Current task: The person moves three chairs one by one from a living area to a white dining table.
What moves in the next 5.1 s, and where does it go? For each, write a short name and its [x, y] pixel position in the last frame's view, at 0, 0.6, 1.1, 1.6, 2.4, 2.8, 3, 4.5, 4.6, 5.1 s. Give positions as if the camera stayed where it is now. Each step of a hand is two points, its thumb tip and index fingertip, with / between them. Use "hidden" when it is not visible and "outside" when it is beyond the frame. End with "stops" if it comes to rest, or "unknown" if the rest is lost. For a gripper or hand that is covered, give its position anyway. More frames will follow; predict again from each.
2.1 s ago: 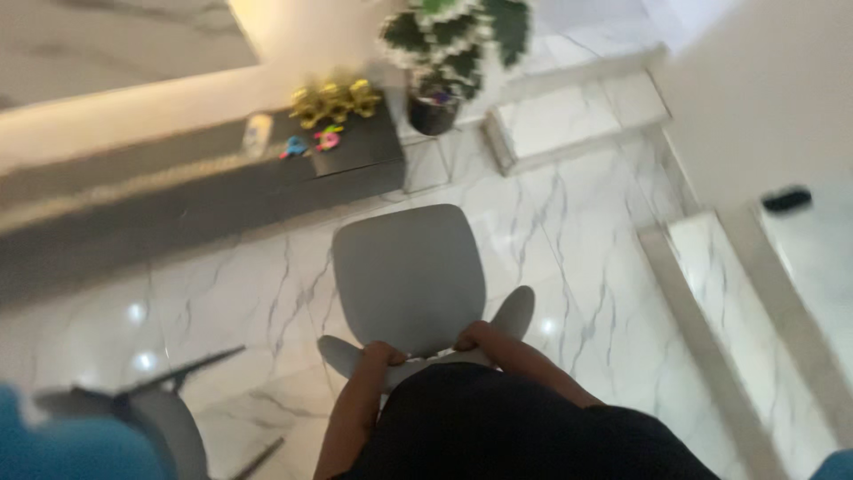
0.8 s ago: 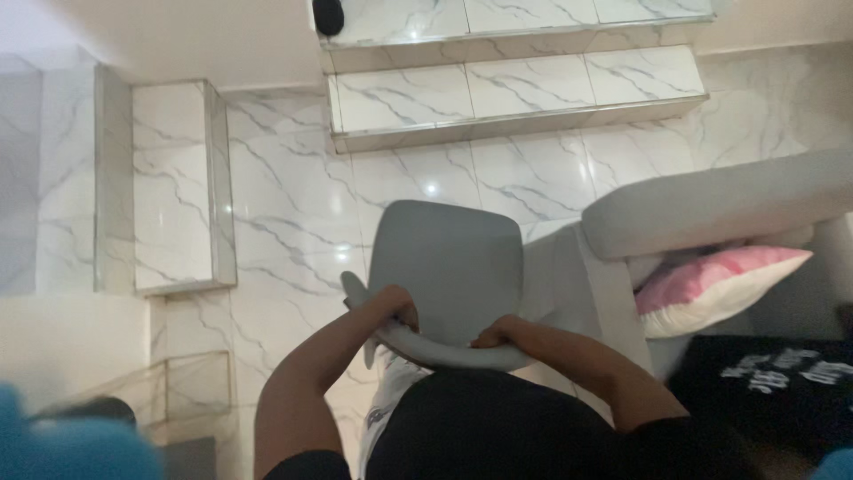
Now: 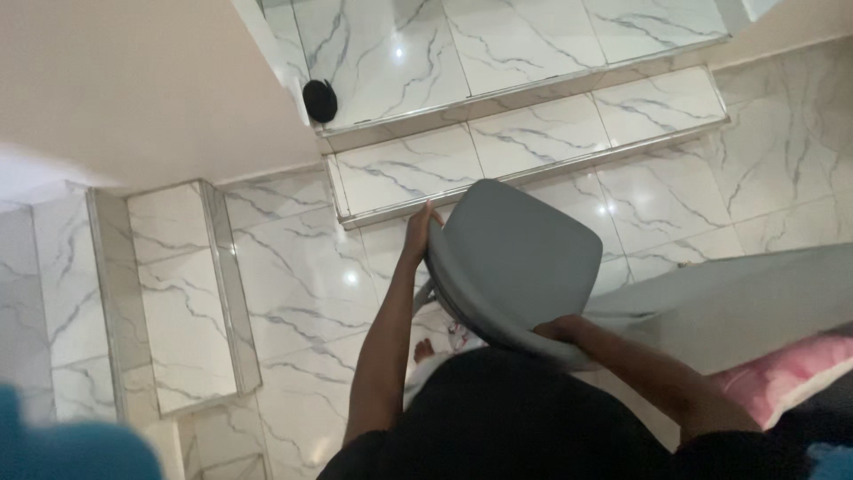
gray chair with curved backrest: [510, 277] [516, 166] [502, 27] outside outside outside outside outside outside outside
left hand: [428, 201]/[443, 223] [462, 106]/[458, 125] outside/[417, 6] outside outside outside outside outside outside outside
right hand: [518, 337]/[522, 342] [557, 219]/[557, 230] [580, 101]/[588, 111] outside outside outside outside outside outside outside

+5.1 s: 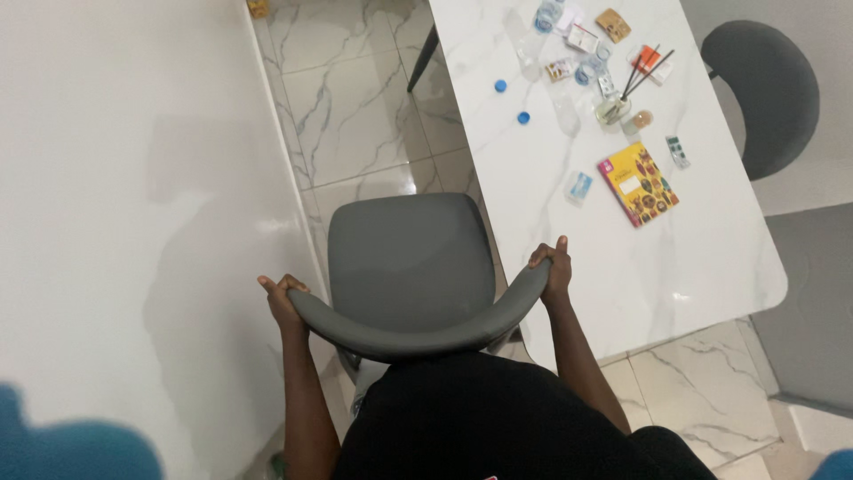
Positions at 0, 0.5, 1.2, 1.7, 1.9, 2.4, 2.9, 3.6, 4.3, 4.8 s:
gray chair with curved backrest: [413, 280] [396, 188] [427, 137] [429, 123] [423, 117] [430, 120] [422, 139] [429, 133] [437, 122] [441, 124]
left hand: [255, 282]/[301, 295] [255, 132]/[290, 162] [353, 52]/[360, 78] [403, 30]/[395, 46] [414, 22]/[401, 41] [435, 33]/[421, 54] [404, 87]/[405, 82] [416, 80]/[422, 75] [424, 72]/[435, 59] [434, 74]/[439, 59]
right hand: [568, 239]/[539, 265] [539, 209]/[504, 224] [526, 195]/[499, 207] [513, 205]/[479, 201] [497, 205]/[462, 198] [498, 205]/[464, 200] [461, 209]/[482, 244] [456, 197]/[454, 216] [464, 180]/[468, 199] [477, 179]/[478, 198]

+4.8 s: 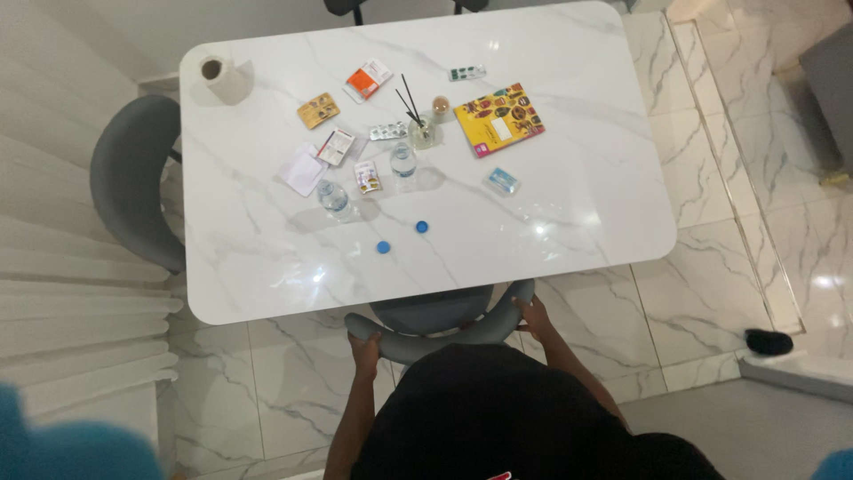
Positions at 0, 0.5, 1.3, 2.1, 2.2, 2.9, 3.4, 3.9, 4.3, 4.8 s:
gray chair with curved backrest: [437, 323] [439, 319] [439, 320] [456, 319] [399, 290] [399, 290] hidden hidden hidden hidden
left hand: [379, 326]/[351, 314] [385, 321]/[352, 314] [385, 318]/[360, 312] [485, 327]/[472, 321] [521, 323]/[499, 307] [679, 304]/[671, 285] [785, 258]/[783, 248] outside outside outside
right hand: [508, 293]/[517, 288] [511, 291]/[516, 291] [495, 308]/[511, 300] [587, 353]/[575, 346] [608, 350]/[603, 356] [740, 350]/[722, 353] [797, 346]/[777, 348] outside outside outside

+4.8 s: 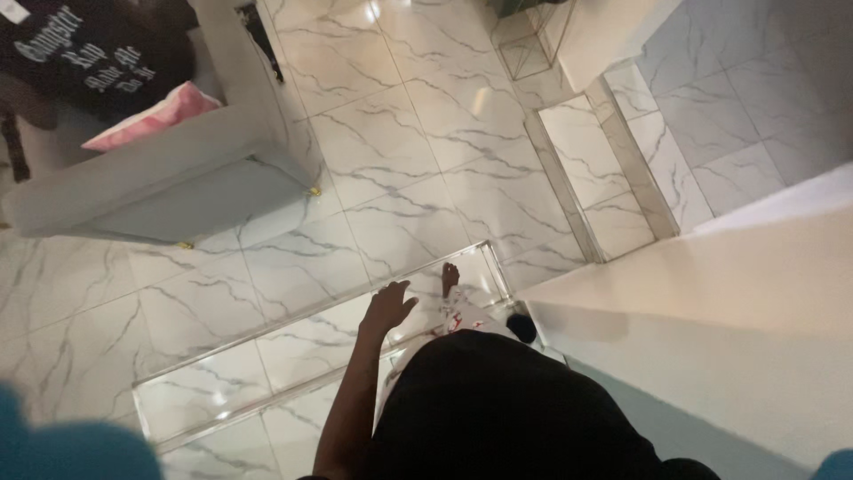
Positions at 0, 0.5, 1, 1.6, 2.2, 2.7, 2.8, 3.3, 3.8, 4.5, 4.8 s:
left hand: [418, 302]/[409, 282] [417, 196]/[411, 186] [388, 75]/[383, 67] outside outside outside outside outside outside outside outside
right hand: [531, 339]/[529, 343] [499, 208]/[497, 212] [453, 78]/[453, 84] outside outside outside outside outside outside outside outside

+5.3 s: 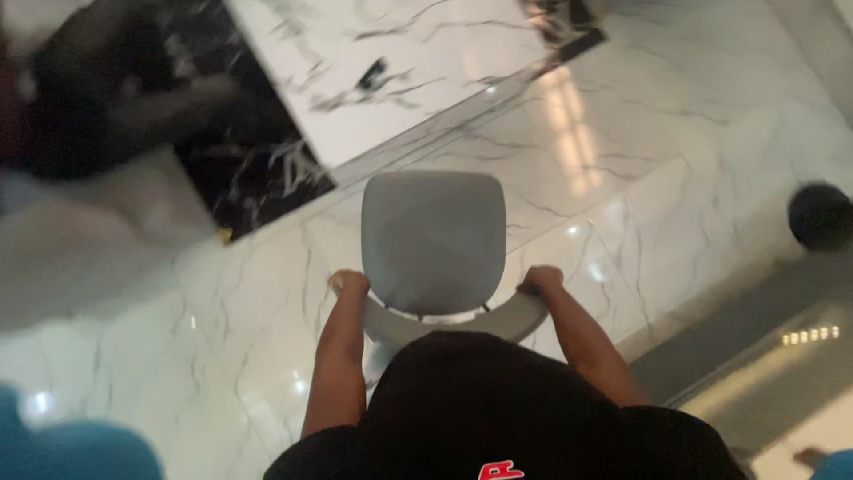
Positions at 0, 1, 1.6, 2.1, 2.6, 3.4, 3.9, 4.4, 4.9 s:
gray chair with curved backrest: [437, 260] [274, 343] [207, 407] [104, 428] [31, 418] outside outside outside outside
left hand: [357, 292]/[352, 292] outside outside outside outside outside outside outside outside
right hand: [511, 294]/[527, 288] [274, 321]/[279, 302] [85, 389]/[77, 375] outside outside outside outside outside outside

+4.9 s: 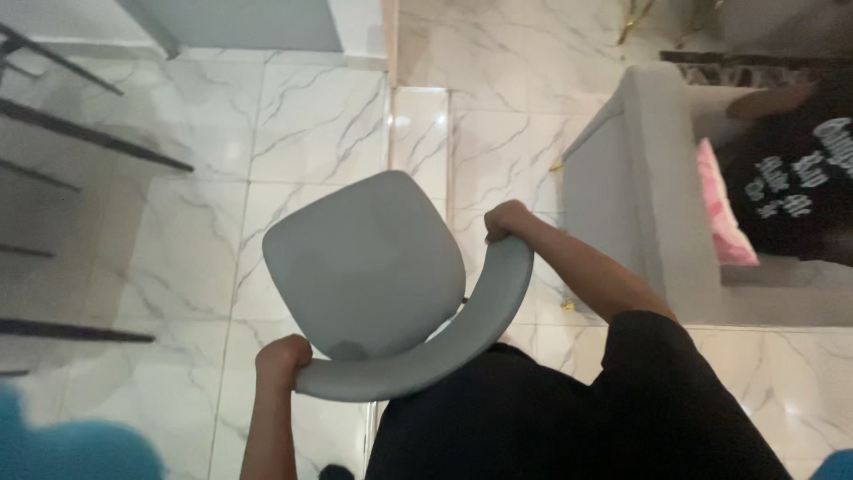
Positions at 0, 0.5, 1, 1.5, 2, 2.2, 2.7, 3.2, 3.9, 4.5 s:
gray chair with curved backrest: [384, 287] [351, 287] [307, 260] [297, 252] [291, 252] [285, 255] [279, 251] [270, 247] [211, 234] [184, 226]
left hand: [298, 363]/[298, 365] [306, 370]/[309, 372] [293, 344]/[296, 345] [289, 343]/[300, 346] [266, 324]/[270, 337] [251, 324]/[256, 341] [232, 358]/[242, 356] [268, 324]/[251, 350] [209, 307]/[195, 338] [191, 292]/[175, 330]
right hand: [488, 240]/[502, 228] [418, 199]/[426, 185] [351, 169]/[355, 156] [326, 161]/[330, 147] [299, 148]/[315, 143] [299, 147]/[315, 143] [308, 126]/[318, 141] [323, 162]/[331, 156] [260, 144]/[267, 137] [217, 127]/[233, 125]

